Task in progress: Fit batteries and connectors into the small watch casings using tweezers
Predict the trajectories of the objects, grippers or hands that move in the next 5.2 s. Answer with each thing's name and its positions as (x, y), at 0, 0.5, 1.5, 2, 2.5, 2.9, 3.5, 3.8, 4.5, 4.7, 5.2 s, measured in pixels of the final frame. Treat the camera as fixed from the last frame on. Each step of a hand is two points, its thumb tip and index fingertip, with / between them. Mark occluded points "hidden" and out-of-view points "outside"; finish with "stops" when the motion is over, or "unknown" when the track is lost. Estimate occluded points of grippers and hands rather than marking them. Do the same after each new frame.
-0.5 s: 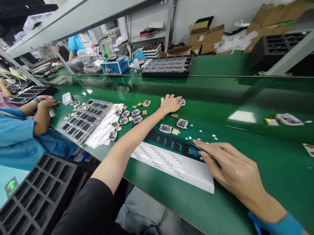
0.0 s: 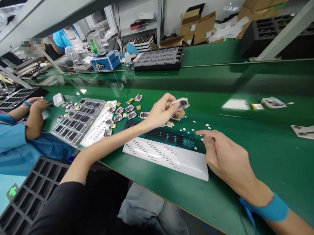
metal tweezers: (208, 136) (196, 165) (201, 151) (203, 146) (198, 178) (204, 143) (191, 164) (185, 167) (186, 163) (192, 158) (192, 151)
white watch casing with battery: (181, 104) (172, 145) (170, 154) (169, 152) (173, 155) (169, 151) (168, 148) (170, 151) (169, 150) (171, 151) (169, 152)
left hand: (180, 102)/(178, 104) (179, 146)/(186, 143) (179, 154)/(179, 155) (178, 151)/(179, 148) (177, 151)/(176, 152) (176, 150)/(177, 150) (174, 148)/(173, 145) (177, 153)/(173, 147) (177, 153)/(170, 148) (176, 154)/(171, 148) (175, 158)/(172, 151)
right hand: (208, 138)/(196, 131) (185, 152)/(182, 140) unknown

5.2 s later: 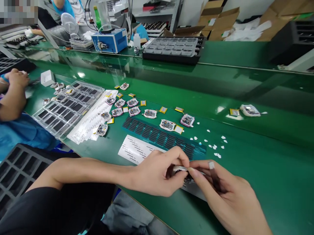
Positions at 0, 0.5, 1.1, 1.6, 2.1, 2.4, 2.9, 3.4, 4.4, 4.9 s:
metal tweezers: (215, 176) (216, 185) (222, 197) (218, 180) (199, 197) (214, 190) (217, 181) (257, 171) (216, 164) (223, 161)
white watch casing with battery: (184, 174) (185, 174) (184, 171) (184, 172) (183, 173) (183, 173) (187, 175) (183, 166) (182, 167) (181, 166)
left hand: (186, 178)/(184, 168) (186, 176)/(186, 167) (190, 169)/(184, 165) (185, 172)/(184, 165) (186, 173)/(183, 167) (187, 173)/(180, 169) (191, 178)/(183, 171) (197, 169)/(185, 162) (187, 167)/(185, 164) (186, 166)/(185, 163)
right hand: (189, 168)/(186, 171) (200, 174)/(191, 168) (207, 181)/(191, 163) (193, 171)/(189, 168) (211, 188)/(194, 167) (202, 181)/(186, 164) (192, 169)/(181, 165) (249, 151)/(220, 173) (203, 161)/(198, 176) (213, 159)/(208, 170)

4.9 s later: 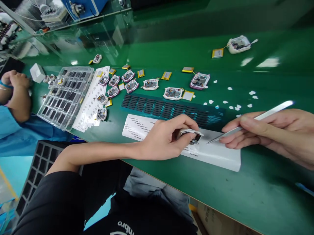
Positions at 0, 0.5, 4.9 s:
metal tweezers: (251, 121) (242, 125) hidden
white watch casing with battery: (191, 136) (192, 136) (198, 147)
left hand: (198, 136)/(196, 133) (188, 132)/(197, 130) (191, 152)/(215, 145)
right hand: (236, 121)/(228, 136) (223, 128)/(216, 144) unknown

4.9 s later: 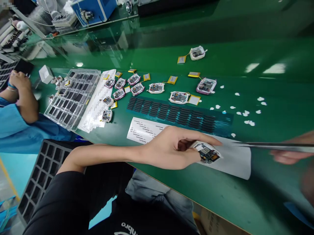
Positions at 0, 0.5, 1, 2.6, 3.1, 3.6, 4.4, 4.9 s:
metal tweezers: hidden hidden hidden (278, 137) (302, 145) (230, 166) (228, 171) (255, 170)
white watch casing with battery: (206, 153) (216, 154) (216, 155) (204, 151) (184, 101) hidden hidden hidden
left hand: (199, 157)/(223, 151) (215, 151)/(224, 147) (209, 148)/(224, 140) (197, 146)/(208, 146) (186, 101)/(181, 114) (214, 118)/(184, 118) (221, 129)/(185, 123) (221, 126)/(194, 111)

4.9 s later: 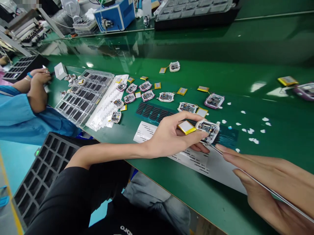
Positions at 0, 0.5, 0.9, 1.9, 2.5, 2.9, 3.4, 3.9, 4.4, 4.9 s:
metal tweezers: (260, 183) (280, 179) (293, 185) (288, 200) (270, 189) (259, 183) (253, 192) (266, 175) (234, 187) (253, 182)
white watch casing with battery: (207, 131) (199, 99) (143, 69) (137, 66) stops
white watch casing with battery: (175, 66) (175, 66) (175, 66) hidden (226, 158) (223, 152) (227, 165) (222, 158) (218, 156) (217, 156)
left hand: (231, 139)/(204, 123) (200, 97)/(192, 84) (147, 65)/(145, 60) (248, 147)/(237, 139) (224, 150)/(218, 145) (217, 146)/(219, 140) (226, 159)/(234, 157) (217, 154)/(221, 148) (213, 156)/(210, 147) (218, 159)/(212, 151)
right hand: (237, 175)/(221, 158) (245, 163)/(242, 151) (245, 153)/(269, 156) (248, 158)/(275, 151) unknown

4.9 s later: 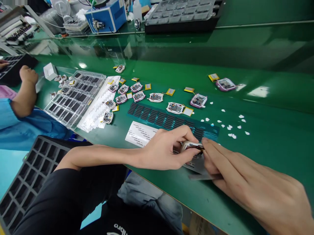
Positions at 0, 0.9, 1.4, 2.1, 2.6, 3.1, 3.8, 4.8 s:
metal tweezers: (226, 171) (256, 158) (242, 154) (228, 150) (259, 146) (246, 152) (249, 152) (247, 154)
white watch casing with battery: (193, 149) (204, 161) (190, 146) (191, 147) (194, 148) (201, 154) (202, 157) (201, 159)
left hand: (200, 153)/(194, 146) (219, 169)/(201, 155) (199, 147)/(192, 143) (196, 147)/(194, 144) (194, 151)/(200, 147) (201, 167)/(210, 151) (202, 169)/(214, 154) (197, 172)/(209, 157)

